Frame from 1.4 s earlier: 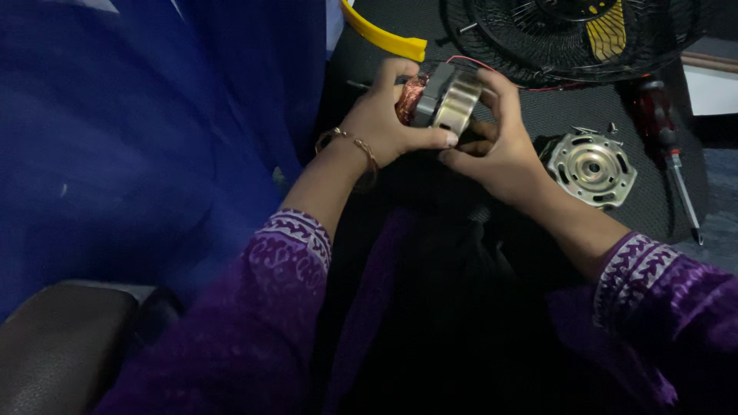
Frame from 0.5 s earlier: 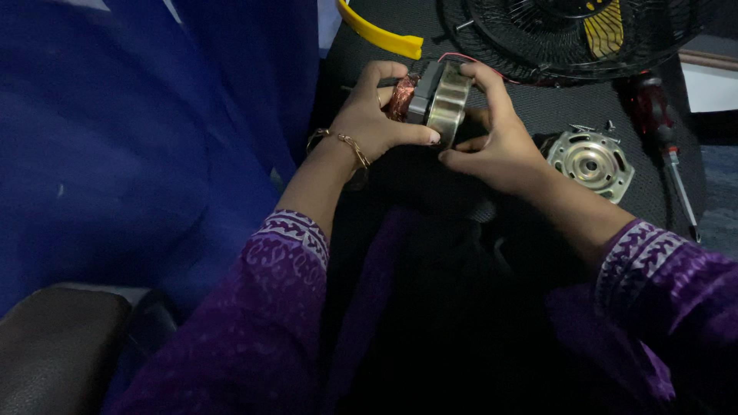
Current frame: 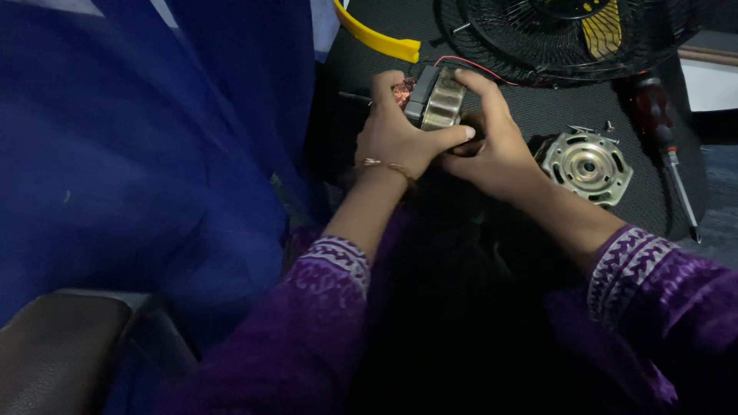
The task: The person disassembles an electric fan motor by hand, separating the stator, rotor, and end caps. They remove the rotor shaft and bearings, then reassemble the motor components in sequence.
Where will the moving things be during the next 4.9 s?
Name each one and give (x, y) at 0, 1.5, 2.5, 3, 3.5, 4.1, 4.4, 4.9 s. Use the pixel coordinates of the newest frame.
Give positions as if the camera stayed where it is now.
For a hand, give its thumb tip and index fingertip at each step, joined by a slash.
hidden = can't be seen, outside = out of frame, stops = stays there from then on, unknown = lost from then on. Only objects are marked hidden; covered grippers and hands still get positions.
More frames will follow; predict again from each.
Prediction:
fan motor with copper windings and shaft: (426, 98) (443, 120) (451, 121) stops
left hand: (466, 137)/(397, 77) (442, 188)/(392, 80) (461, 163)/(394, 90) (460, 173)/(400, 91) (457, 169)/(402, 70) (455, 176)/(420, 96) stops
right hand: (440, 163)/(458, 74) (489, 126)/(477, 102) (454, 164)/(475, 90) (465, 159)/(474, 94) (454, 157)/(471, 93) (495, 135)/(485, 82) (492, 138)/(482, 95) (485, 142)/(483, 103)

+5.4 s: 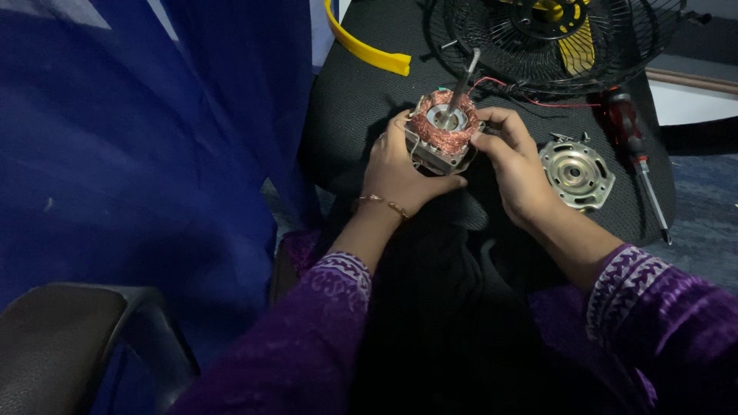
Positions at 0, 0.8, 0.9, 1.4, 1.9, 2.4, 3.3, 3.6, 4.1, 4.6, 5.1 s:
left hand: (463, 186)/(414, 114) (463, 186)/(406, 93) (468, 179)/(406, 94) (464, 165)/(413, 99) (467, 168)/(397, 94) (449, 160)/(408, 105) (448, 157)/(407, 102) (450, 155)/(404, 110) (454, 156)/(404, 105) (452, 158)/(404, 109) (454, 165)/(402, 102)
right hand: (479, 138)/(475, 117) (480, 142)/(481, 115) (479, 144)/(480, 116) (474, 144)/(483, 114) (535, 150)/(566, 117) (513, 176)/(542, 131) (466, 143)/(505, 86) (483, 149)/(501, 112) (481, 159)/(502, 122) (483, 162)/(503, 125) (482, 149)/(476, 131)

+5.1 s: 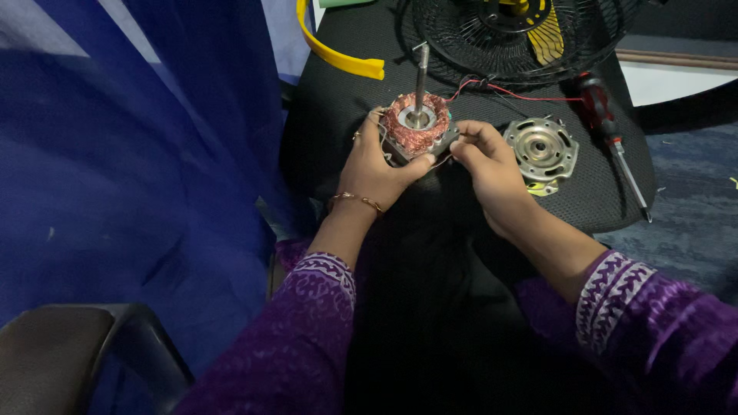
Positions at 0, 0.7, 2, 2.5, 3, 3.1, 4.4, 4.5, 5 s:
slotted metal motor end cap: (540, 148) (540, 148) (520, 151) (502, 112) (458, 57) (453, 48) (408, 114) (404, 112) (410, 108)
left hand: (429, 165)/(375, 108) (425, 188)/(370, 97) (423, 179)/(368, 100) (407, 130)/(362, 80) (370, 53)/(379, 58) (362, 45)/(368, 51) (394, 115)/(381, 97) (384, 115)/(380, 95) (446, 129)/(369, 73)
right hand: (457, 147)/(450, 130) (451, 141)/(451, 131) (487, 146)/(515, 98) (476, 132)/(532, 72) (440, 90)/(473, 14) (435, 87)/(469, 8) (446, 147)/(464, 88) (481, 123)/(485, 84) (463, 95)/(475, 97)

